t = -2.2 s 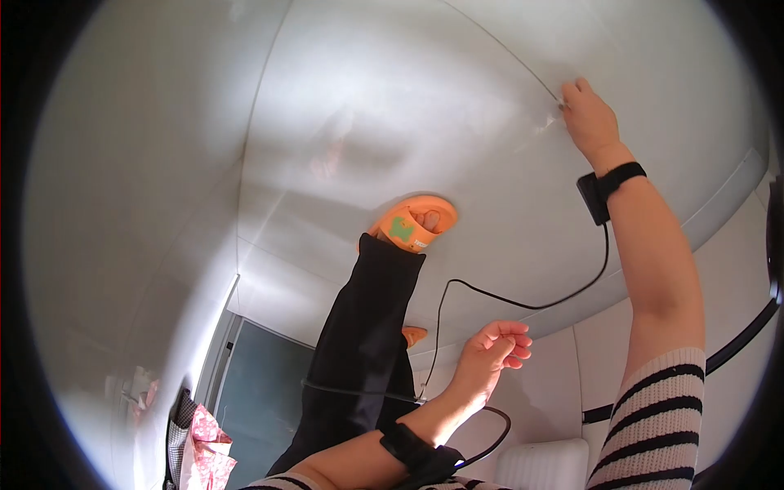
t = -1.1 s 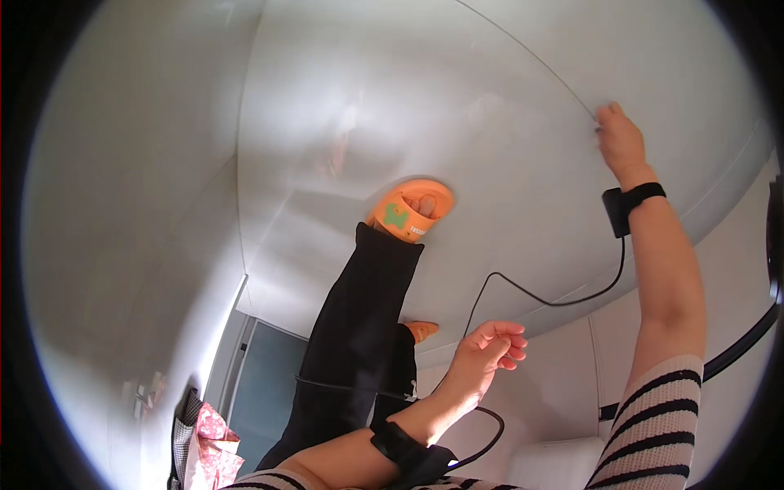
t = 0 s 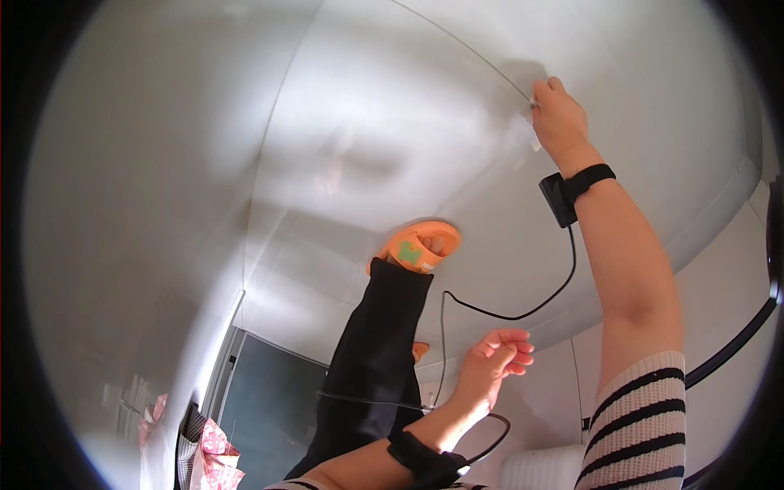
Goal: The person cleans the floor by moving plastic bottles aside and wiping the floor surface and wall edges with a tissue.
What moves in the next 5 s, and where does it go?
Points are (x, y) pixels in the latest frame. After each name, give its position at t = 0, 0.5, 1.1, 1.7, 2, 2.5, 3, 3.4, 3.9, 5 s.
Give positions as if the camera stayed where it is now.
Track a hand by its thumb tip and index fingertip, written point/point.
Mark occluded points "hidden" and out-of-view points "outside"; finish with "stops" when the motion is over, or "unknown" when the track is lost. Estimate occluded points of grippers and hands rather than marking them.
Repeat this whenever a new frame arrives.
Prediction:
crumpled white tissue: (533, 104) (558, 126) (585, 151) (635, 234) (646, 249) (645, 244) (603, 288) (552, 331) (527, 429) (535, 423)
left hand: (514, 341)/(524, 334) (514, 334)/(524, 325) (533, 349)/(539, 342) (528, 348)/(534, 341) (531, 348)/(536, 342) (537, 350)/(541, 343) (538, 352)/(542, 345) (481, 413)/(488, 398) outside outside
right hand: (539, 100)/(534, 91) (438, 3)/(435, 7) (593, 147)/(593, 141) (641, 232)/(641, 227) (650, 247)/(651, 242) (652, 246)/(652, 238) (642, 255)/(641, 254) (560, 319)/(562, 321) (533, 426)/(537, 420) (539, 421)/(540, 413)

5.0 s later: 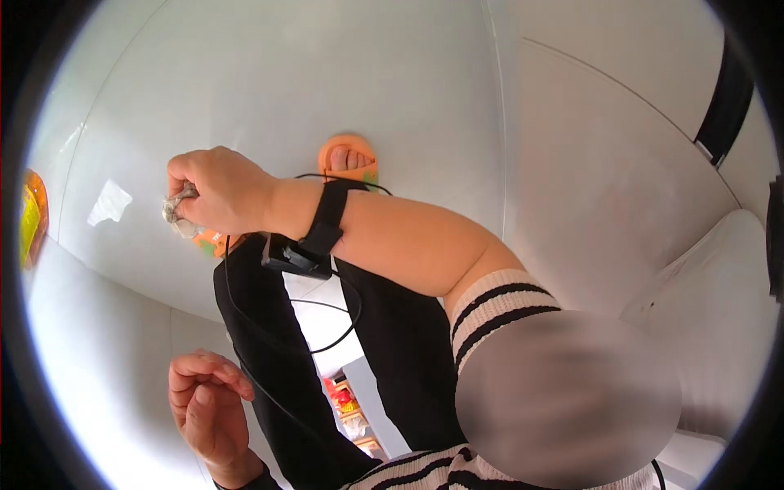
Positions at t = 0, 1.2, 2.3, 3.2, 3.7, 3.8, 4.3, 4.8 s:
crumpled white tissue: (180, 212) (368, 404) (684, 275) (608, 361) (659, 342) (632, 345) (595, 322) (640, 317)
left hand: (199, 383)/(210, 361) outside (603, 368)/(607, 348) (634, 359)/(638, 340) (639, 353)/(635, 334) (641, 349)/(638, 333) (637, 350)/(637, 344) (641, 347)/(640, 351)
right hand: (185, 202)/(185, 193) (363, 397)/(370, 391) (694, 251)/(695, 236) (627, 349)/(619, 341) (673, 352)/(666, 339) (650, 347)/(642, 335) (608, 314)/(607, 302) (654, 321)/(646, 311)

